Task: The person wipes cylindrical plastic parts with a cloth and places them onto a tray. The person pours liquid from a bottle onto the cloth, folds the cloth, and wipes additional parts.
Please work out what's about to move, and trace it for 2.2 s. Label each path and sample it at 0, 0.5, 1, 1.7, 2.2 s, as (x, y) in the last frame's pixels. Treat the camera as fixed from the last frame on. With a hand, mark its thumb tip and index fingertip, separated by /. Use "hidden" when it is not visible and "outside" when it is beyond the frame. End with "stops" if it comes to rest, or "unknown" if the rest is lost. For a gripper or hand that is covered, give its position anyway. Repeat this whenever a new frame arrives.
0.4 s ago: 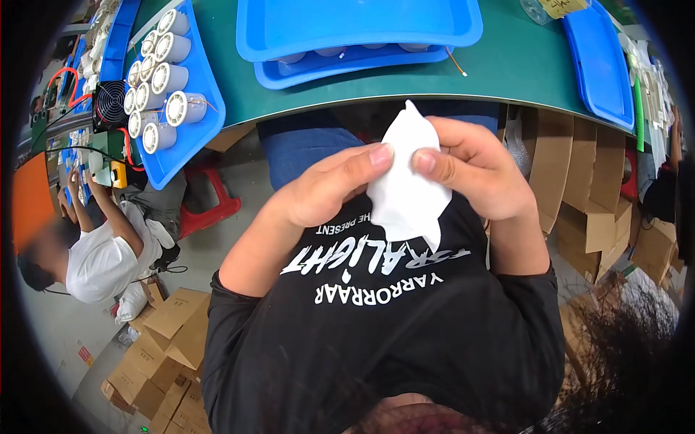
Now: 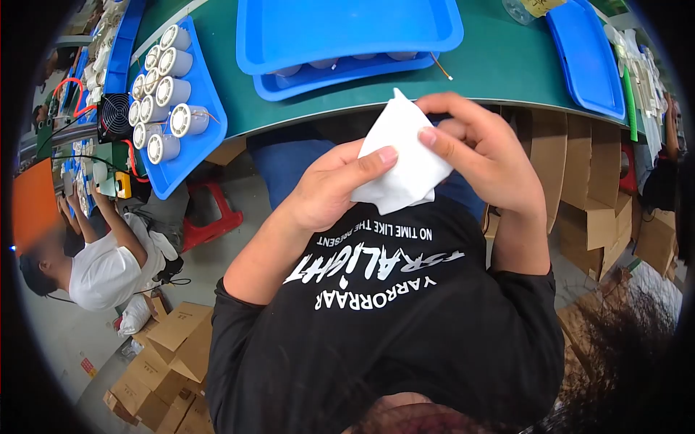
white cloth: (402, 155) (360, 126) (359, 125) (251, 149) (291, 254)
white cylindrical plastic part: (189, 119) (189, 119) (188, 119) (240, 163) (309, 217)
left hand: (387, 144)/(415, 151) (339, 135)/(351, 83) (194, 108)/(170, 108) (259, 165)/(243, 109) (278, 239)/(271, 174)
right hand: (429, 138)/(416, 124) (361, 109)/(343, 127) (365, 97)/(353, 113) (287, 166)/(247, 124) (285, 146)/(267, 217)

